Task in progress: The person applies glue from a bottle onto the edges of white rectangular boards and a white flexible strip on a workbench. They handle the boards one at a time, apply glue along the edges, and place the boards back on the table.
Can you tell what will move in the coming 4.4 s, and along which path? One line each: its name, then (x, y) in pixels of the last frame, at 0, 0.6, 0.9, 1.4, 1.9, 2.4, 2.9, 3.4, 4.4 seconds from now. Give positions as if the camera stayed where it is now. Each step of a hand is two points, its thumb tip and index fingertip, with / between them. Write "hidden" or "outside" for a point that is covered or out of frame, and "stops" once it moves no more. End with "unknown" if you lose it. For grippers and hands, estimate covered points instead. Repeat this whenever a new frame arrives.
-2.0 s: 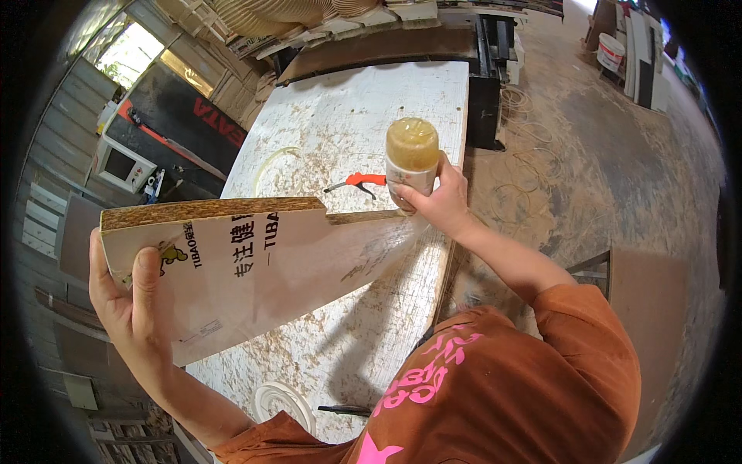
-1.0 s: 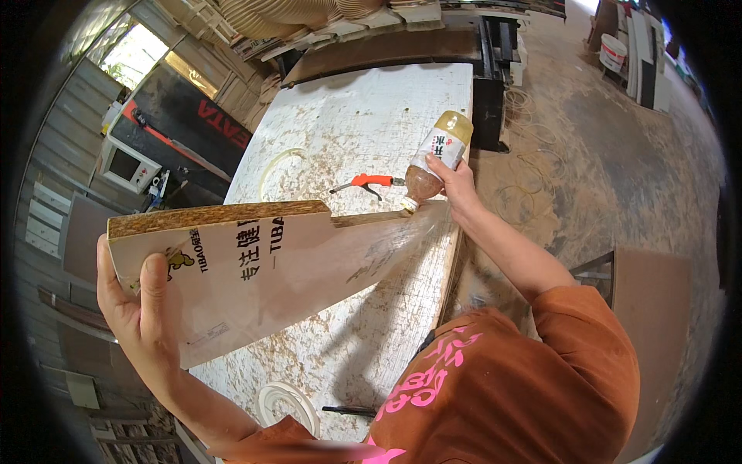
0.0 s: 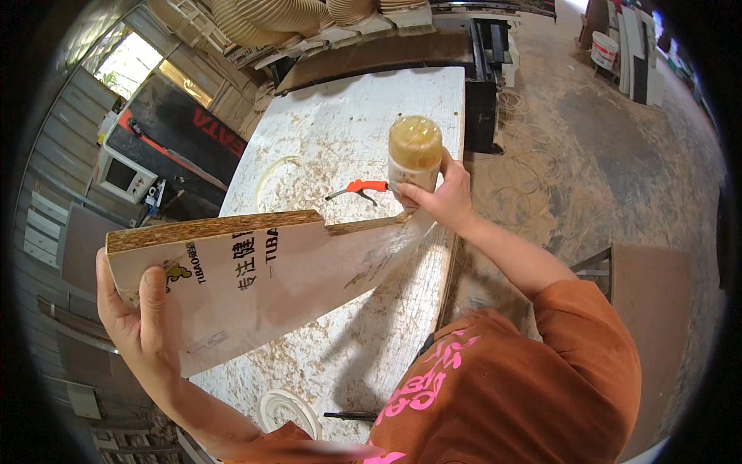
notched white board: (264, 281) (257, 272) (259, 268) (260, 267) (261, 274) (258, 279) (256, 283) (271, 298) (281, 331)
plastic glue bottle: (414, 159) (392, 173) (403, 164) (396, 183) (391, 169) (431, 143) (378, 194) (454, 145) (417, 167)
left hand: (150, 262)/(139, 243) (150, 247)/(140, 231) (154, 244)/(144, 227) (152, 237)/(145, 222) (152, 250)/(141, 233) (147, 265)/(134, 243) (147, 269)/(132, 244) (137, 319)/(115, 290) (149, 393)/(129, 380)
right hand: (396, 193)/(417, 162) (385, 205)/(404, 174) (393, 196)/(414, 162) (395, 208)/(413, 178) (386, 205)/(401, 167) (419, 175)/(441, 145) (387, 219)/(395, 187) (445, 166)/(457, 146) (400, 191)/(413, 169)

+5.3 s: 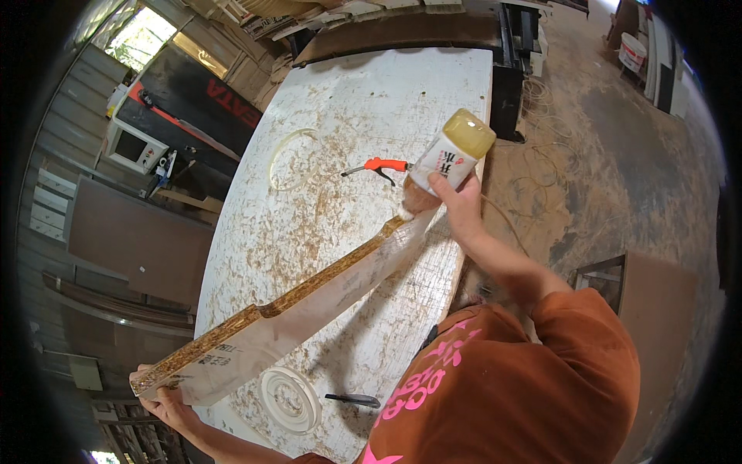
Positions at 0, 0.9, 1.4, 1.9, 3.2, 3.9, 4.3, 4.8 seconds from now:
notched white board: (288, 320) (287, 323) (295, 318) (293, 325) (294, 336) (299, 342) stops
plastic glue bottle: (448, 160) (416, 163) (453, 151) (442, 155) (415, 163) (435, 151) (446, 154) (426, 153)
left hand: (154, 386)/(136, 371) (154, 386)/(151, 377) (155, 388)/(156, 383) (162, 396)/(165, 392) (183, 413)/(183, 407) (194, 419)/(194, 413) (190, 419)/(192, 415) (193, 425)/(196, 420)
right hand: (428, 179)/(440, 163) (407, 185)/(418, 158) (435, 163)/(451, 151) (424, 173)/(440, 152) (406, 182)/(422, 157) (423, 163)/(438, 149) (439, 163)/(456, 152) (415, 168)/(429, 152)

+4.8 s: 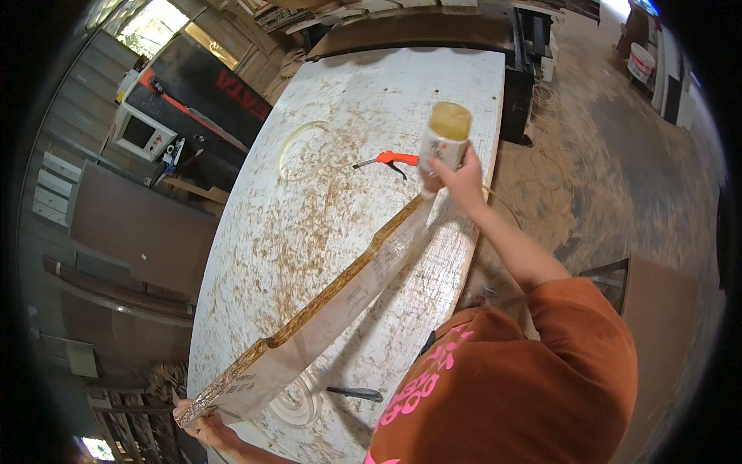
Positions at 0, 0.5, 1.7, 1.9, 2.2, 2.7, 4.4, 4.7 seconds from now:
notched white board: (307, 331) (307, 328) (324, 364) (331, 361) (343, 335) (304, 192) (306, 175) (306, 175)
plastic glue bottle: (443, 145) (453, 143) (433, 296) (404, 305) (385, 286) (337, 167) (360, 268) (355, 291)
left hand: (191, 412)/(194, 408) (197, 415)/(198, 408) (268, 413)/(265, 405) (287, 414)/(285, 404) (321, 414)/(325, 400) (307, 261)/(303, 253) (395, 407)/(388, 407) (396, 418)/(392, 414)
right hand: (432, 159)/(446, 145) (439, 156)/(453, 141) (443, 270)/(427, 288) (420, 288)/(405, 303) (398, 273)/(388, 280) (340, 166)/(336, 179) (370, 255)/(365, 268) (361, 323)/(363, 330)

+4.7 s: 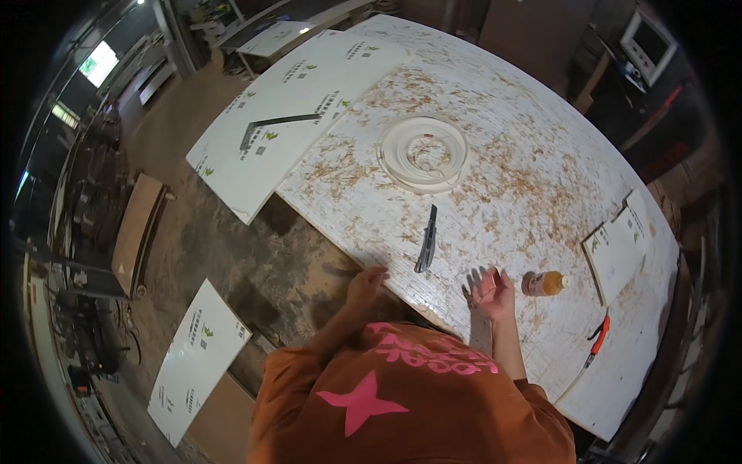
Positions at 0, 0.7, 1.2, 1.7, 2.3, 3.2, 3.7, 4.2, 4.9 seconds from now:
coiled white edge-banding strip: (424, 153) (424, 153) (405, 145) (401, 148) (353, 133) (359, 121) (387, 137) (269, 94) (289, 91)
left hand: (383, 275)/(386, 270) (286, 251)/(291, 253) (247, 223)/(246, 220) (230, 190)/(226, 192) (246, 177)/(245, 179) (171, 121)/(171, 127) (185, 116)/(185, 120) (162, 84)/(171, 71) (162, 105)/(165, 98)
right hand: (502, 271)/(494, 270) (417, 190)/(418, 177) (370, 162)/(374, 159) (354, 169)/(361, 162) (320, 158)/(321, 143) (323, 184)/(324, 177) (258, 135)/(260, 126) (246, 150)/(251, 136) (346, 158)/(351, 162)

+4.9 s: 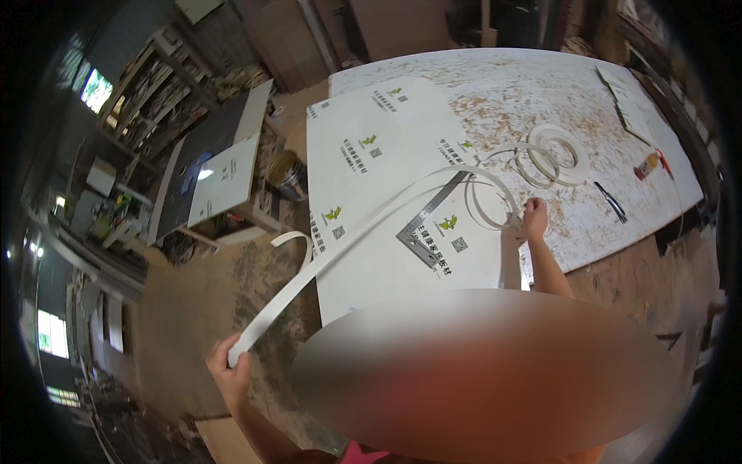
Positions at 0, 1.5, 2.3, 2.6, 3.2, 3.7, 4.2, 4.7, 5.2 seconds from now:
coiled white edge-banding strip: (550, 157) (562, 158) (547, 157) (535, 159) (404, 188) (490, 145) (454, 122) (446, 101) (471, 104)
metal try square: (422, 219) (422, 219) (422, 219) (422, 219) (408, 215) stops
left hand: (242, 352)/(235, 336) (479, 234)/(479, 233) (170, 318)/(169, 316) (192, 325)/(198, 319) (251, 312)/(263, 310) (249, 222)/(257, 219) (228, 140)/(230, 136) (304, 128)/(311, 131) (319, 121)/(323, 120)
right hand: (526, 203)/(526, 203) (500, 239)/(504, 222) (522, 235)/(526, 234) (486, 214)/(494, 206) (407, 227)/(413, 216) (284, 295)/(288, 298) (354, 351)/(357, 350) (318, 246)/(321, 246) (344, 316)/(340, 322)

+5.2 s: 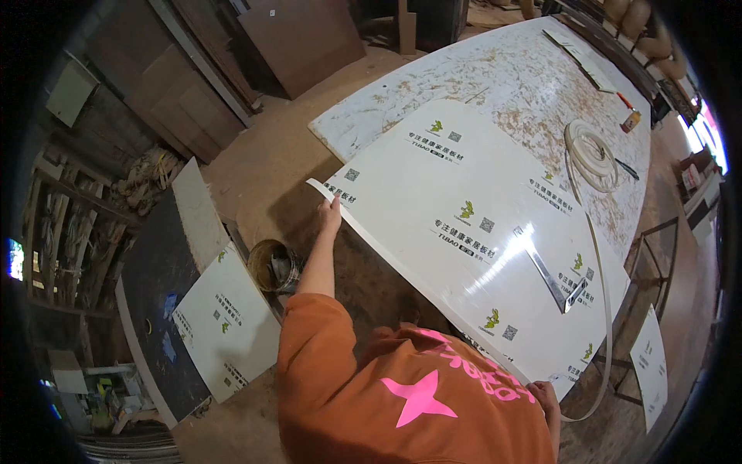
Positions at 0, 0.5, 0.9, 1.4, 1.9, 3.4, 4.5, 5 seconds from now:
coiled white edge-banding strip: (591, 155) (590, 154) (600, 168) (608, 179) (639, 227) (619, 168) (591, 153) (585, 153)
black utility knife: (627, 169) (627, 169) (627, 169) (627, 169) (627, 169) (627, 169) (624, 165) (630, 198)
left hand: (338, 198)/(335, 193) (351, 196)/(323, 188) (331, 184)/(306, 182) (385, 208)/(372, 192) (537, 403)/(535, 397) (573, 360)/(569, 353) (613, 206)/(608, 212) (607, 205)/(605, 215)
right hand: (530, 385)/(526, 391) (531, 385)/(525, 393) (541, 408)/(541, 412) (540, 412)/(540, 413) (538, 402)/(538, 403) (620, 269)/(621, 266) (621, 172)/(620, 163) (628, 206)/(625, 196)

